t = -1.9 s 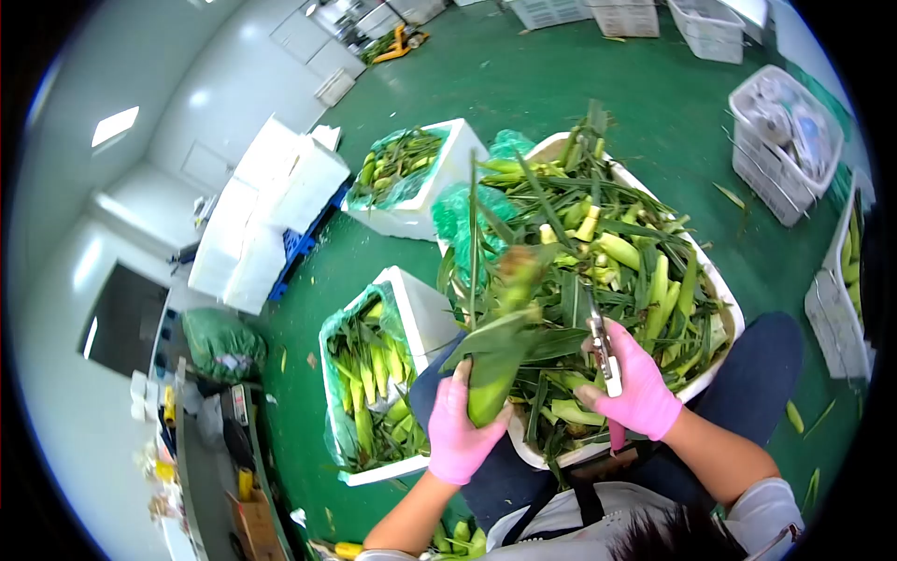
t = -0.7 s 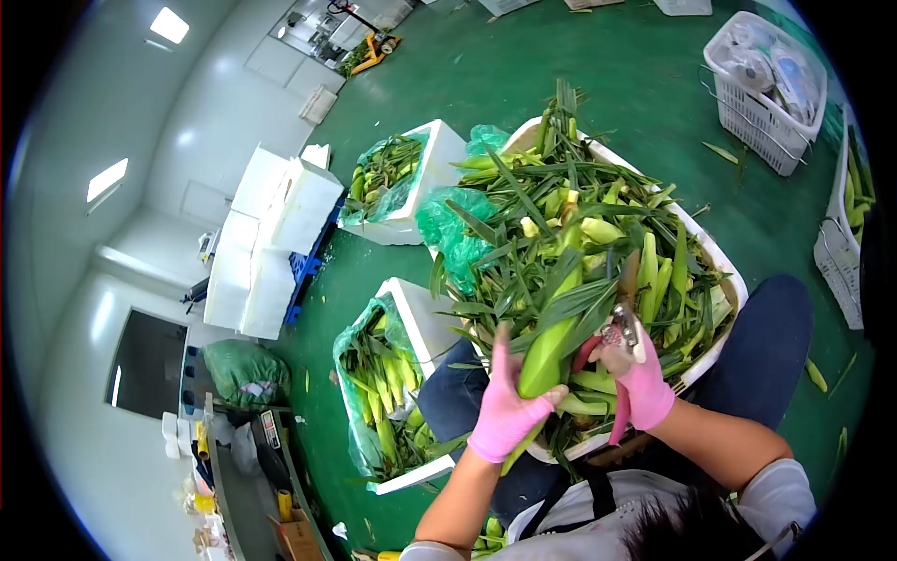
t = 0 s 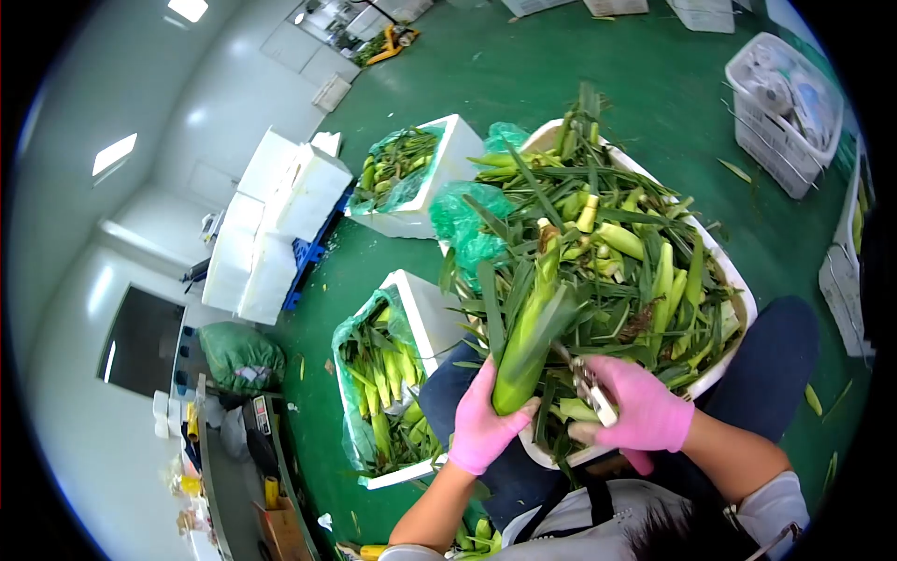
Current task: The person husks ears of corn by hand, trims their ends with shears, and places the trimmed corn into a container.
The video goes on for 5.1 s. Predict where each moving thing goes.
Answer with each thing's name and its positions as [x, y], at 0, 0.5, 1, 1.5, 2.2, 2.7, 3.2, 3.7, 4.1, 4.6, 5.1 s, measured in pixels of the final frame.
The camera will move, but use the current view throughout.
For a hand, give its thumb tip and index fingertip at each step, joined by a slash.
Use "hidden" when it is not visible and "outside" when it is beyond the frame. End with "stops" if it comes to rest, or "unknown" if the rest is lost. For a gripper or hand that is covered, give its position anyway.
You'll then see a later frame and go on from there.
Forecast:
pink-handled pruning shears: [590, 391] [610, 372] [614, 390] [616, 384] [651, 334] [641, 347] [599, 362] [600, 373] [589, 382] [642, 274] [637, 411]
ear of corn: [528, 337] [535, 361] [508, 377] [522, 373] [575, 267] [573, 347] [534, 345] [543, 366] [537, 370] [400, 445] outside
loose corn husk: hidden hidden hidden hidden hidden hidden hidden hidden hidden [565, 294] [543, 453]
left hand: [538, 400]/[503, 348] [513, 392]/[507, 349] [505, 416]/[500, 355] [502, 414]/[531, 351] [575, 310]/[588, 268] [542, 353]/[574, 304] [535, 416]/[505, 369] [522, 428]/[508, 383] [533, 438]/[512, 342] [361, 457]/[395, 418] outside
right hand: [576, 439]/[579, 375] [595, 404]/[605, 363] [598, 431]/[592, 414] [607, 427]/[600, 400] [615, 367]/[632, 307] [634, 372]/[638, 326] [590, 408]/[590, 332] [594, 393]/[590, 362] [586, 416]/[566, 390] [643, 296]/[639, 247] [636, 441]/[642, 400]

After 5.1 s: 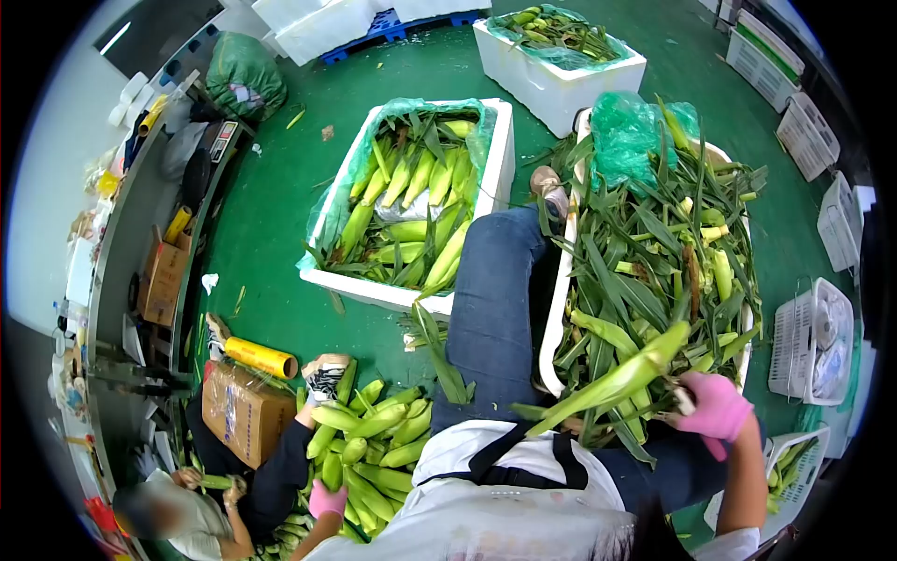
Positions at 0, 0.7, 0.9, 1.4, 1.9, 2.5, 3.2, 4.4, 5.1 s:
pink-handled pruning shears: [683, 398] [736, 362] [738, 328] [688, 233] [687, 232] [746, 310] [740, 300] [679, 354] [696, 336]
loose corn husk: [621, 380] [698, 297] [698, 297] hidden hidden hidden hidden hidden hidden
left hand: [342, 491]/[321, 482] [553, 409]/[546, 403] [659, 378]/[673, 344] [669, 355]/[685, 326] [552, 223]/[541, 209] [648, 249]/[654, 205] [419, 243]/[422, 240] [448, 257]/[436, 256] [633, 303]/[683, 253]
right hand: [672, 422]/[685, 393] [725, 381]/[731, 349] [729, 330]/[725, 317] [688, 247]/[710, 219] [682, 249]/[704, 216] [741, 303]/[774, 279] [725, 311]/[739, 268] [685, 358]/[647, 351] [678, 361]/[700, 304]

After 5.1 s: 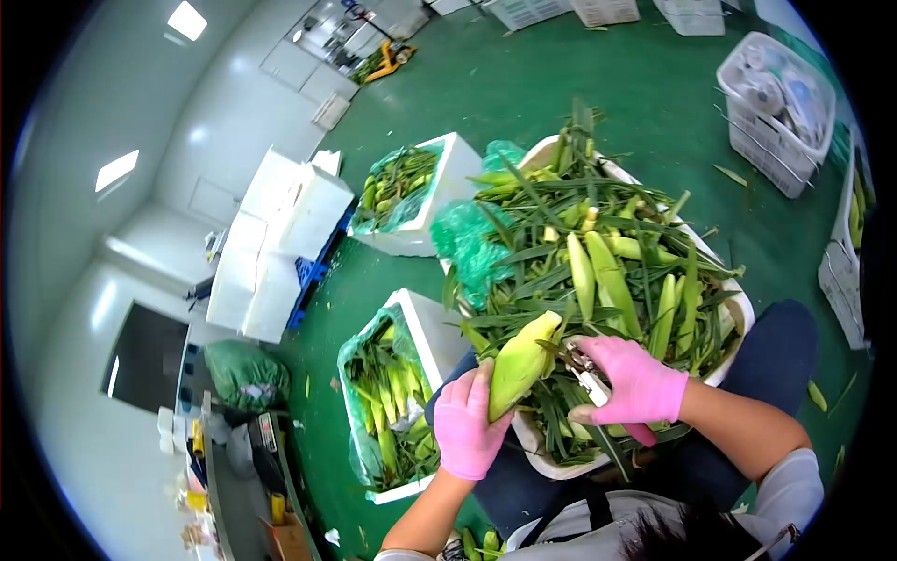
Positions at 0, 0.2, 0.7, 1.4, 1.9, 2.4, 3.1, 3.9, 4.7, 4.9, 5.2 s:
pink-handled pruning shears: [587, 376] [597, 358] [610, 313] [604, 348] [606, 340] [625, 302] [595, 371] [515, 465] [553, 367] [616, 313] [660, 270]
ear of corn: [521, 363] [538, 353] [526, 337] [525, 321] [537, 366] [484, 389] [537, 370] [439, 550] hidden hidden hidden
ear of corn: hidden hidden hidden hidden hidden hidden hidden hidden [407, 363] [555, 346] [552, 346]
left hand: [510, 406]/[489, 358] [526, 396]/[514, 341] [526, 380]/[511, 319] [523, 326]/[518, 314] [486, 356]/[533, 322] [470, 387]/[480, 351] [532, 396]/[524, 350] [454, 559]/[435, 554] [428, 400]/[388, 381] [545, 390]/[513, 348] [563, 407]/[565, 342]
right hand: [575, 417]/[576, 343] [592, 388]/[589, 325] [606, 340]/[603, 331] [594, 377]/[591, 323] [603, 369]/[593, 337] [633, 313]/[631, 277] [592, 397]/[593, 360] [522, 471]/[507, 468] [543, 402]/[537, 360] [581, 345]/[594, 311] [640, 302]/[639, 262]

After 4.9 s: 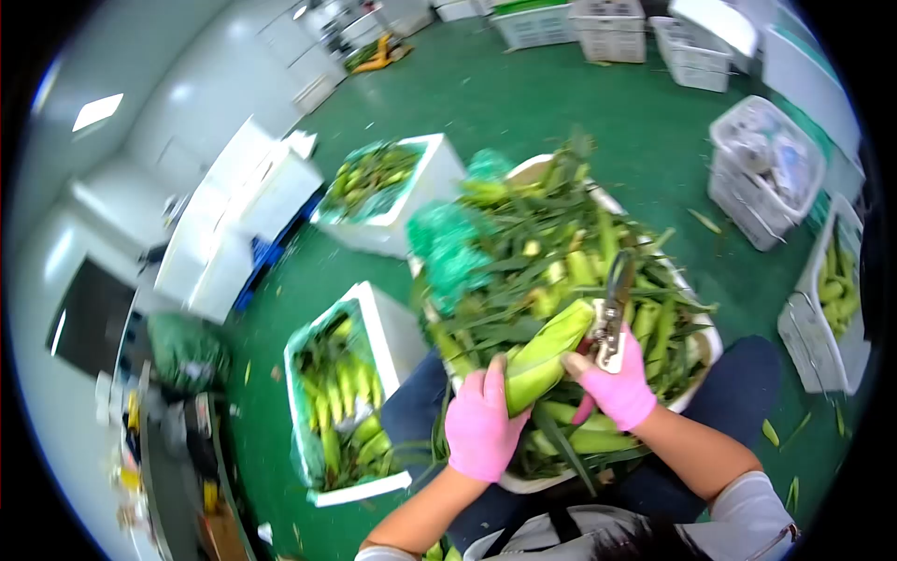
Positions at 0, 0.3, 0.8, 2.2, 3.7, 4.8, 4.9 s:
pink-handled pruning shears: [608, 331] [654, 294] [602, 351] [592, 381] [585, 381] [504, 409] [517, 405]
ear of corn: [544, 358] [544, 357] [539, 334] [511, 351] [486, 435] hidden hidden
left hand: [525, 401]/[500, 356] [556, 418]/[551, 355] [518, 385]/[509, 323] [502, 344]/[512, 329] [461, 443]/[524, 431] [384, 393]/[378, 395] [381, 386]/[376, 393]
right hand: [572, 358]/[585, 327] [634, 322]/[635, 285] [590, 393]/[599, 325] [578, 410]/[574, 360] [576, 412]/[569, 397] [511, 399]/[494, 410] [522, 402]/[506, 405]

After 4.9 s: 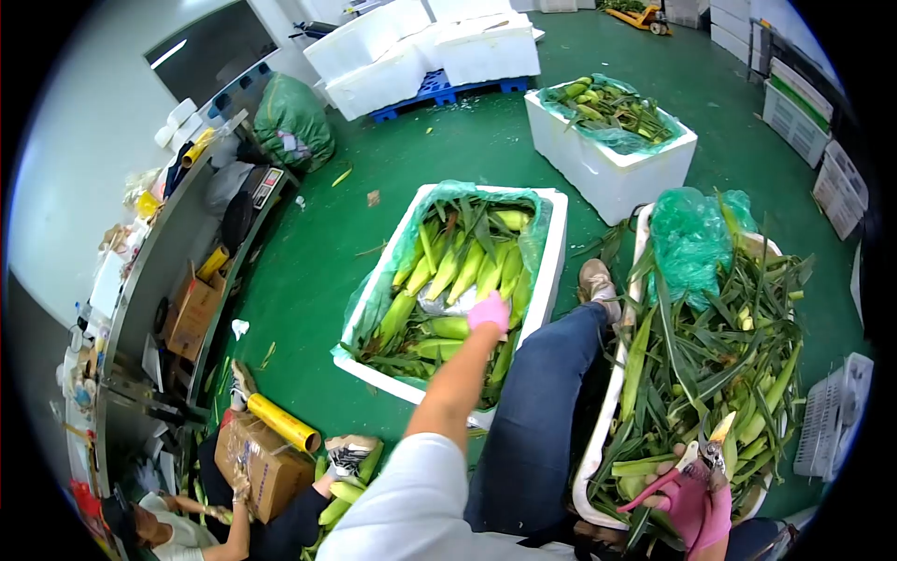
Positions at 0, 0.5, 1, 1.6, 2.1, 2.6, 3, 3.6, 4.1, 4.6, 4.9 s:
pink-handled pruning shears: [704, 459] [720, 470] [736, 472] [733, 446] [745, 472] [723, 465] [785, 460] [776, 476] [785, 466] [753, 472] [781, 461]
ear of corn: [491, 272] [532, 365] [535, 260] [526, 209] [737, 413] [717, 428] [735, 398] [747, 399] [803, 437] [761, 431] [726, 419]
left hand: [508, 302]/[493, 303] [501, 384]/[522, 390] [515, 274]/[507, 260] [533, 251]/[523, 237] [705, 457]/[696, 407] [722, 445]/[688, 424] [721, 452]/[728, 372] [733, 373]/[775, 378] [791, 443]/[817, 436] [755, 467]/[742, 422] [723, 426]/[725, 398]
right hand: [721, 463]/[683, 447] [723, 495]/[700, 455] [725, 495]/[720, 456] [732, 463]/[718, 425] [723, 503]/[747, 444] [713, 481]/[723, 459] [771, 482]/[764, 484] [769, 494]/[776, 487] [772, 478]/[788, 433] [734, 479]/[760, 452] [762, 466]/[771, 447]

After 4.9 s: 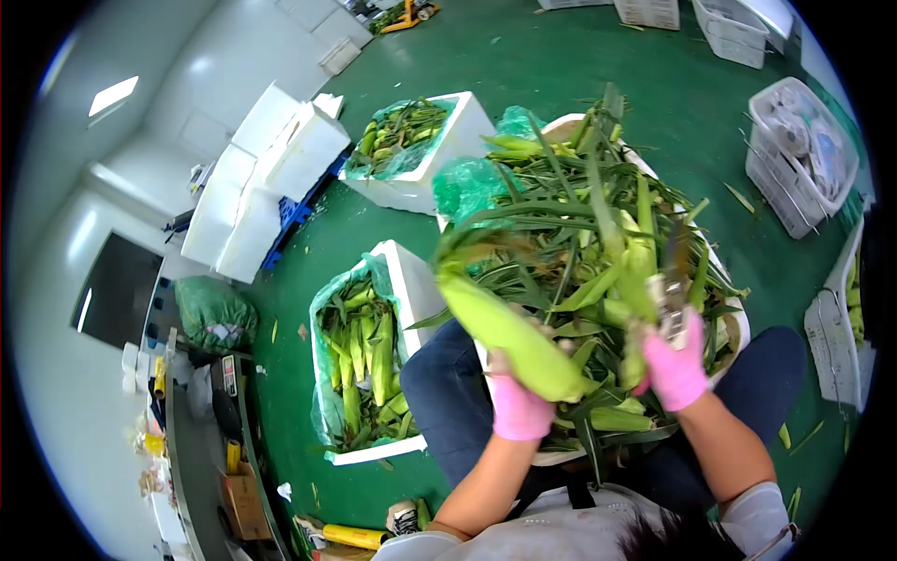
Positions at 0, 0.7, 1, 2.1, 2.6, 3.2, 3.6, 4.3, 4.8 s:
pink-handled pruning shears: [671, 302] [603, 374] [601, 377] [635, 342] [636, 490] [571, 358] [568, 389] [614, 366] [604, 378]
ear of corn: [510, 337] [541, 373] [535, 374] [422, 443] outside hidden hidden hidden hidden
ear of corn: hidden hidden hidden hidden [347, 392] [370, 338] [362, 356] [500, 349] [518, 400]
left hand: [493, 350]/[521, 312] [544, 414]/[515, 354] [531, 419]/[524, 352] [391, 445]/[429, 425] outside [391, 364]/[368, 357] [356, 351]/[375, 348] [523, 405]/[499, 339] [490, 410]/[544, 392]
right hand: [639, 328]/[643, 300] [587, 419]/[590, 347] [590, 410]/[586, 378] [616, 368]/[610, 350] [617, 505]/[624, 480] [572, 371]/[575, 322] [573, 394]/[579, 378] [600, 423]/[593, 344] [586, 416]/[579, 389]

